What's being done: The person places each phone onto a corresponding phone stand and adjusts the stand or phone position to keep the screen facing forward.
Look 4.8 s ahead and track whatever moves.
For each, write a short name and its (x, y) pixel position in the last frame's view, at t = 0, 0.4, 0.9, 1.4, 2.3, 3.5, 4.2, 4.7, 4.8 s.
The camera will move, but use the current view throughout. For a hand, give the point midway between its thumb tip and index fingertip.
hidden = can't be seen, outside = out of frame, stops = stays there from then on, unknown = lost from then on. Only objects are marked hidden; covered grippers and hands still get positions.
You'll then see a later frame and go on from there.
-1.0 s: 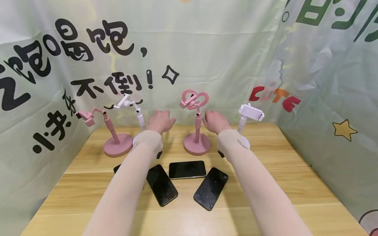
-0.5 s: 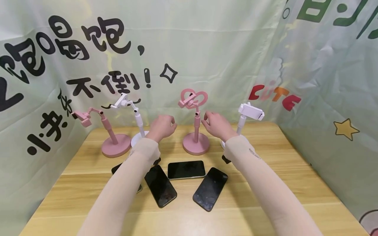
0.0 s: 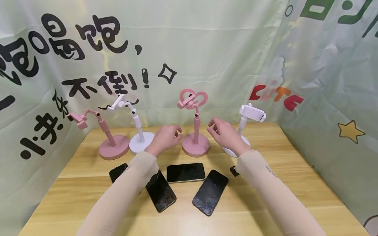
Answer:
white phone stand: (242, 125) (242, 125) (242, 125) (242, 125) (242, 125) (238, 128) (232, 135) (228, 137) (228, 138)
left hand: (185, 135) (189, 141) (194, 149) (195, 153) (204, 156) (206, 158) stops
right hand: (212, 128) (217, 132) (222, 135) (230, 131) (253, 129) (239, 132) (232, 139) (229, 141) (228, 141)

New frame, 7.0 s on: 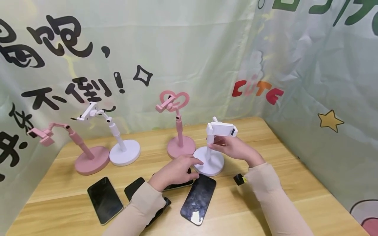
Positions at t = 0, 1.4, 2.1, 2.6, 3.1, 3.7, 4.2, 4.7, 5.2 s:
black smartphone: (198, 199) (198, 199) (198, 199) (198, 199) (199, 200) (200, 200) (201, 200) (203, 197) (205, 190)
left hand: (204, 171) (202, 191) (192, 207) (188, 212) (190, 213) (191, 213) (192, 213) (194, 210) (194, 204)
right hand: (213, 145) (224, 173) (220, 181) (216, 187) (216, 189) (216, 189) (218, 187) (217, 183) (215, 180)

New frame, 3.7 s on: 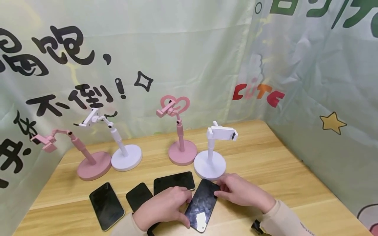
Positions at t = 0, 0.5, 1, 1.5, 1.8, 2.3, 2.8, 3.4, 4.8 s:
black smartphone: (202, 205) (203, 205) (205, 201) (207, 194) (207, 193) stops
left hand: (193, 218) (193, 219) (195, 216) (196, 209) (195, 208) (197, 207) (198, 206) stops
right hand: (217, 193) (219, 191) (219, 188) (217, 184) (216, 184) (214, 183) (212, 181) (209, 183) (209, 182)

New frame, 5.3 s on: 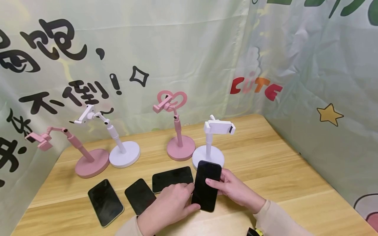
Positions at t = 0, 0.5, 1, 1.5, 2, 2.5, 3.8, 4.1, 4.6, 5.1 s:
black smartphone: (207, 186) (207, 186) (208, 184) (218, 166) (227, 154) (240, 136) (246, 109) (248, 106) (252, 101) (250, 103)
left hand: (198, 203) (198, 204) (197, 205) (196, 200) (197, 191) (202, 177) (216, 133) (217, 129) stops
right hand: (207, 177) (208, 178) (210, 175) (220, 159) (231, 148) (244, 132) (252, 106) (254, 104) (260, 96) (255, 99)

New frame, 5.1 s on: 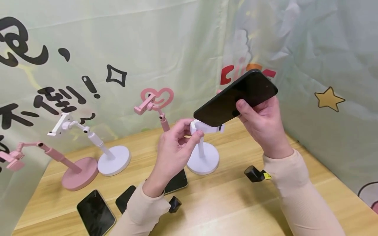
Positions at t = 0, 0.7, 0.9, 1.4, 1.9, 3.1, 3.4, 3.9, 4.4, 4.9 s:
black smartphone: (236, 98) (231, 104) (231, 104) (229, 102) (231, 103) (227, 112) (224, 113) (220, 114) stops
right hand: (242, 93) (235, 102) (235, 102) (243, 94) (244, 96) (233, 110) (230, 112) (223, 112) (230, 98) (226, 96)

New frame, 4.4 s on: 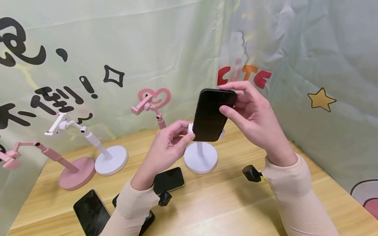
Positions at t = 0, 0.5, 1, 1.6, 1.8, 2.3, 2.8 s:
white phone stand: (200, 146) (198, 146) (199, 147) (198, 153) (197, 151) stops
black smartphone: (213, 115) (212, 114) (212, 116) (204, 124) (205, 121) (208, 120) (208, 120)
right hand: (225, 99) (221, 97) (220, 99) (211, 109) (215, 105) stops

